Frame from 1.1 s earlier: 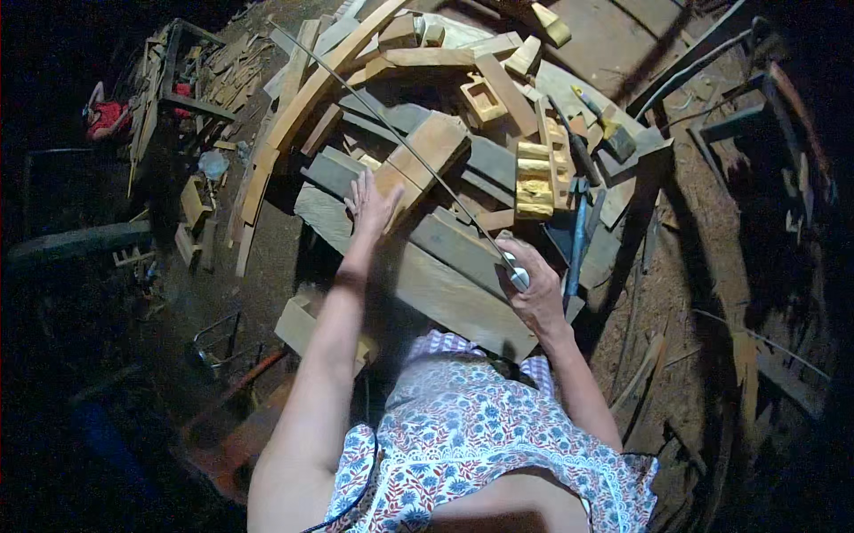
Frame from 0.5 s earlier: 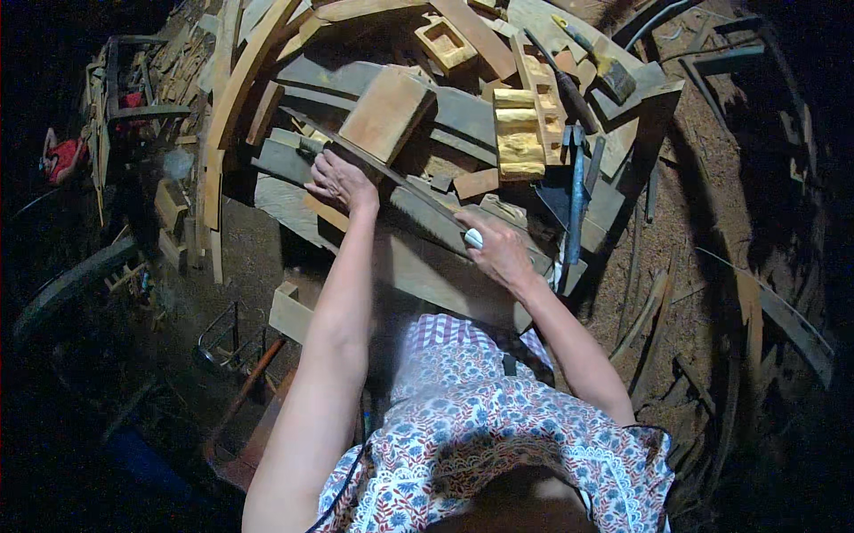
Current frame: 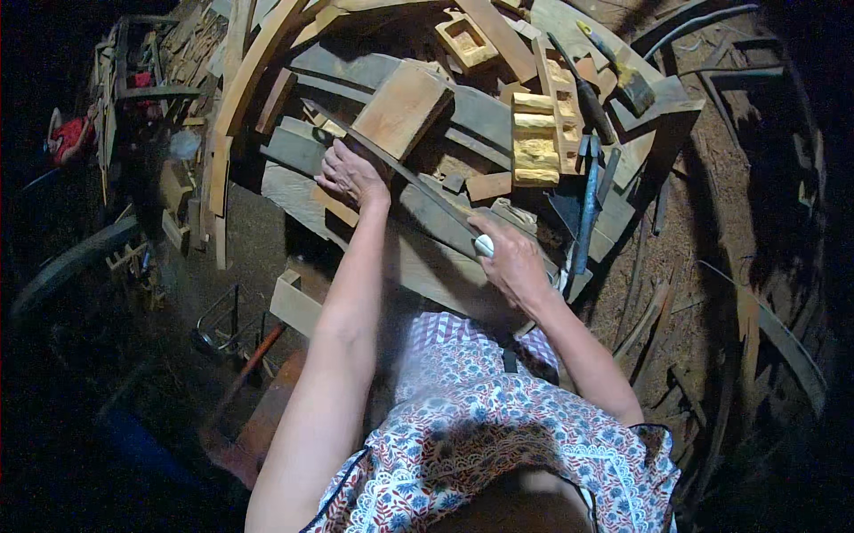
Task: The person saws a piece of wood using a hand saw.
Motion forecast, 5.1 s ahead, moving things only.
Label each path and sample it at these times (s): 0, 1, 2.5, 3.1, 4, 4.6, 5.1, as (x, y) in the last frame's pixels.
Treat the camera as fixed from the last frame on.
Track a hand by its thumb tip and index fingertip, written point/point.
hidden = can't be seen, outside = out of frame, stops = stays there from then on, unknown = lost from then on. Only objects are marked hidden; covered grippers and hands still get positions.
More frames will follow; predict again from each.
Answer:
hand saw with white handle: (398, 167) (426, 195) (450, 222) (429, 194) (441, 209) (399, 156) (393, 145)
left hand: (346, 150)/(337, 143) (351, 143)/(336, 143) (347, 142)/(331, 140) (351, 136)/(334, 137) (347, 140)/(334, 140) (355, 134)/(340, 134) (356, 132)/(344, 130)
right hand: (483, 255)/(476, 219) (494, 272)/(484, 237) (519, 312)/(522, 285) (494, 273)/(499, 246) (508, 296)/(511, 271) (477, 248)/(482, 224) (467, 233)/(473, 213)

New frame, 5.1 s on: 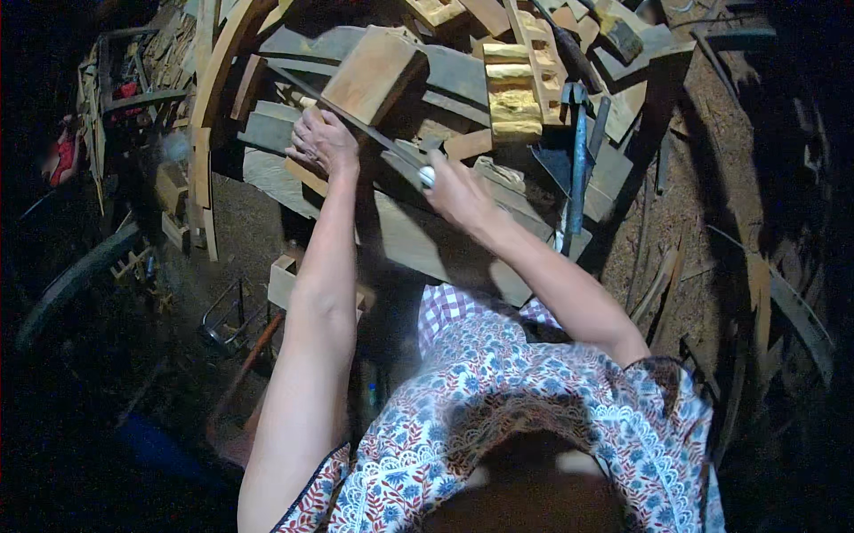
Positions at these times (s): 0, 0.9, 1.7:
hand saw with white handle: (352, 120) (352, 126) (366, 133)

